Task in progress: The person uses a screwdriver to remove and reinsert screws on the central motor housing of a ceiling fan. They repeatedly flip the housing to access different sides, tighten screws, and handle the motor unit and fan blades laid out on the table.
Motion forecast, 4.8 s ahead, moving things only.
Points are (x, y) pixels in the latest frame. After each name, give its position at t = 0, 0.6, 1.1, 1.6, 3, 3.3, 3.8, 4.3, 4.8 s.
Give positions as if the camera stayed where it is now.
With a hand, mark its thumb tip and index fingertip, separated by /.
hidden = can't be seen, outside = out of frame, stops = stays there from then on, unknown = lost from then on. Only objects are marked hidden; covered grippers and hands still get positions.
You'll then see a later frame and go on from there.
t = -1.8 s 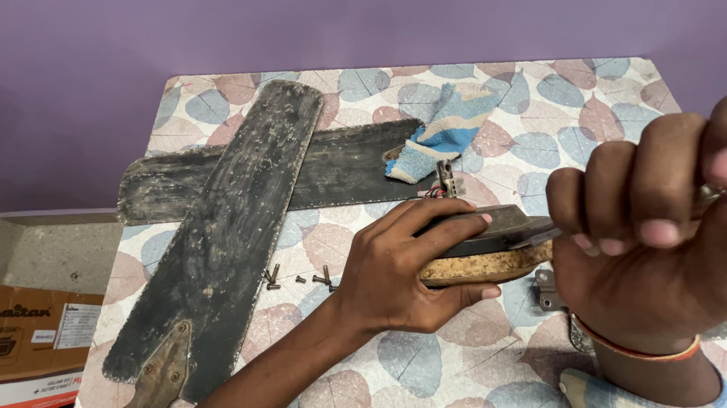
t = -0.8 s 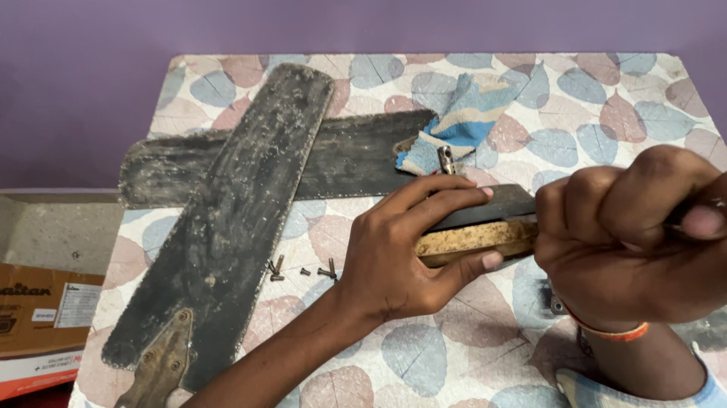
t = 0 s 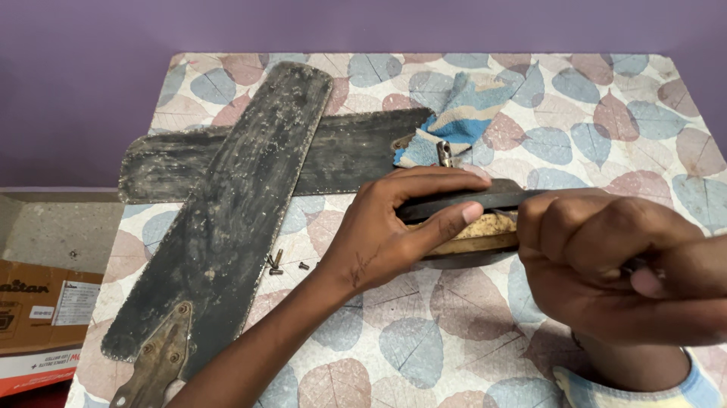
round black and gold fan motor housing: (466, 227) (460, 210) (450, 207) (455, 210) (444, 222) (442, 223) (441, 234) (440, 221) (432, 219)
clear tester screwdriver with red cap: (602, 252) (640, 176) (621, 180) (642, 166) (631, 202) (625, 223) (601, 274) (615, 188) (603, 229)
left hand: (475, 218)/(481, 193) (431, 186)/(449, 181) (406, 182)/(433, 175) (412, 190)/(437, 182) (433, 190)/(440, 181) (428, 188)/(438, 183) (473, 232)/(454, 201) (438, 192)/(439, 185) (415, 174)/(426, 172)
right hand: (726, 302)/(644, 276) outside/(690, 170) outside/(699, 195) outside/(682, 166) outside/(656, 189) outside/(649, 223) (670, 336)/(597, 285) outside/(641, 173) (674, 264)/(612, 226)

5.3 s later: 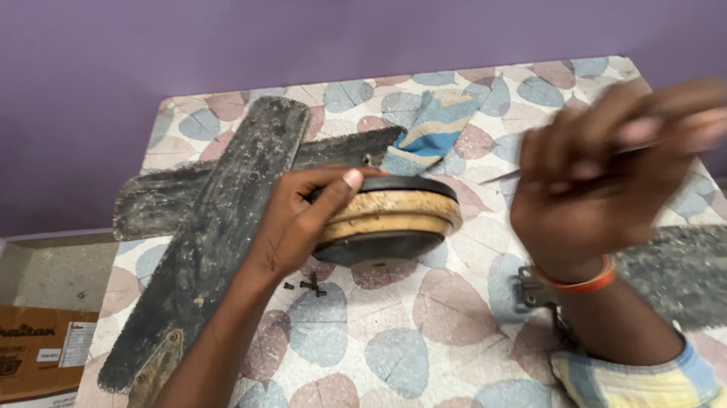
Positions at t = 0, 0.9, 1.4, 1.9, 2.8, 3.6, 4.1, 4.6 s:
round black and gold fan motor housing: (384, 221) (410, 225) (448, 228) (425, 236) (417, 242) (412, 245) (419, 237) (420, 237)
clear tester screwdriver with red cap: (579, 159) (513, 230) (559, 208) (516, 240) (479, 255) (471, 252) (520, 243) (583, 147)
left hand: (358, 179)/(376, 184) (348, 181)/(378, 189) (399, 221)/(428, 196) (412, 189)/(449, 185) (421, 197)/(454, 181) (416, 197)/(451, 179) (389, 185)/(422, 189) (387, 191)/(418, 197)
right hand: (677, 162)/(600, 153) (480, 239)/(484, 200) (511, 200)/(512, 178) (453, 253)/(473, 192) (422, 308)/(446, 206) (415, 298)/(447, 203) (447, 277)/(472, 209) (713, 85)/(613, 149)

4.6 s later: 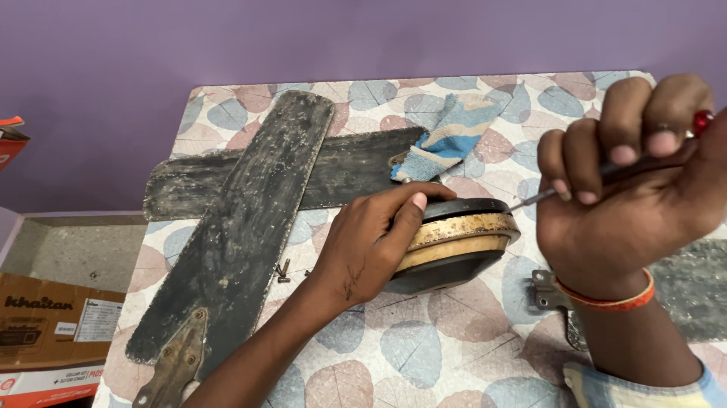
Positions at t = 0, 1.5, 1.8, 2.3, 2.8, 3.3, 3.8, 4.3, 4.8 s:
round black and gold fan motor housing: (448, 244) (442, 249) (434, 253) (432, 256) (447, 253) (442, 254) (435, 256) (433, 259) (447, 257)
clear tester screwdriver with red cap: (613, 167) (575, 235) (550, 235) (544, 302) (607, 241) (477, 284) (476, 289) (489, 284) (524, 239)
left hand: (419, 197)/(445, 205) (455, 210)/(450, 215) (453, 202)/(468, 196) (458, 213)/(473, 211) (460, 208)/(480, 211) (462, 191)/(482, 205) (459, 189)/(475, 191) (456, 176)/(468, 183) (455, 246)/(469, 180)
right hand: outside/(643, 170) (612, 254)/(560, 239) (560, 252)/(526, 247) (528, 318)/(528, 311) (539, 237)/(540, 224) (423, 301)/(465, 212) (421, 303)/(459, 224) (429, 298)/(461, 225) (475, 284)/(471, 215)

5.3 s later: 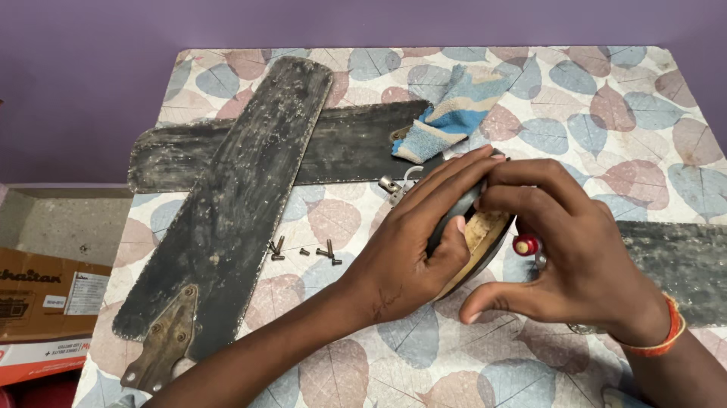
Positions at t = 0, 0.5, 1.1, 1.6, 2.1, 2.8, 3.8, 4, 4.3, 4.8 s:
round black and gold fan motor housing: (463, 232) (465, 234) (468, 225) (474, 215) (472, 213) (473, 213) (453, 251) (451, 255) (452, 260) (454, 247)
clear tester screwdriver with red cap: (526, 245) (511, 262) (534, 250) (510, 271) (504, 280) (506, 291) (503, 262) (508, 257) (520, 265) (519, 261)
left hand: (460, 224)/(490, 154) (462, 230)/(495, 166) (480, 232)/(490, 167) (495, 204)/(520, 156) (499, 207)/(511, 151) (485, 230)/(459, 141) (419, 205)/(407, 154) (396, 207)/(381, 181) (394, 207)/(411, 191) (396, 231)/(420, 198)
right hand: (469, 320)/(486, 202) (445, 319)/(480, 216) (462, 294)/(499, 195) (483, 247)/(528, 163) (482, 250)/(528, 173) (491, 265)/(522, 189) (503, 255)/(476, 223) (510, 269)/(473, 232) (499, 292)/(488, 207) (465, 278)/(503, 184)

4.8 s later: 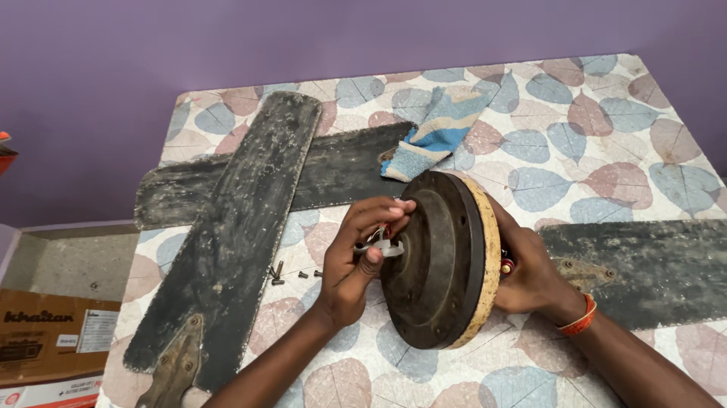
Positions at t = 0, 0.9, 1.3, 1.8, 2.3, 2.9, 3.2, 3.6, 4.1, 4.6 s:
round black and gold fan motor housing: (438, 258) (412, 247) (412, 246) (417, 242) (415, 243) (449, 255) (425, 269) (438, 272) (431, 270) (432, 246)
clear tester screwdriver with red cap: (505, 265) (477, 274) (472, 297) (490, 283) (610, 254) (600, 235) (552, 234) (622, 243) (615, 318) (564, 261)
left hand: (376, 249)/(399, 214) (420, 269)/(391, 186) (418, 257)/(391, 182) (438, 260)/(429, 205) (423, 253)/(422, 187) (472, 267)/(466, 193) (468, 263)/(465, 193) (473, 301)/(455, 215) (444, 265)/(441, 234) (422, 243)/(428, 203)
right hand: (457, 286)/(480, 193) (418, 316)/(444, 191) (427, 286)/(444, 200) (445, 265)/(457, 203) (570, 221)/(547, 231) (677, 223)/(617, 259) (642, 207)/(571, 256) (721, 210)/(644, 248) (693, 276)/(589, 304) (595, 266)/(558, 247)

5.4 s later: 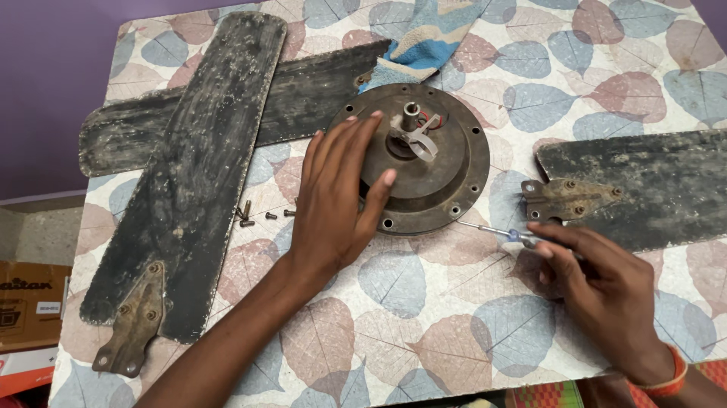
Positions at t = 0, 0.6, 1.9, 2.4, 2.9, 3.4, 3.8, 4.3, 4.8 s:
round black and gold fan motor housing: (407, 159) (394, 152) (395, 150) (391, 153) (392, 152) (390, 156) (390, 151) (392, 146) (393, 153)
clear tester screwdriver with red cap: (525, 237) (520, 229) (498, 237) (501, 237) (506, 234) (488, 241) (502, 233) (503, 222) (508, 235)
left hand: (391, 171)/(373, 115) (423, 232)/(395, 148) (428, 237)/(415, 166) (428, 236)/(414, 167) (427, 233)/(414, 167) (426, 226)/(416, 172) (425, 230)/(418, 172) (430, 228)/(425, 170) (397, 242)/(386, 162)
right hand: (543, 249)/(535, 229) (550, 229)/(528, 226) (500, 255)/(496, 225) (504, 251)/(503, 233) (500, 243)/(506, 231) (478, 247)/(481, 226) (484, 235)/(492, 225) (483, 227)/(499, 220) (493, 237)/(491, 221)

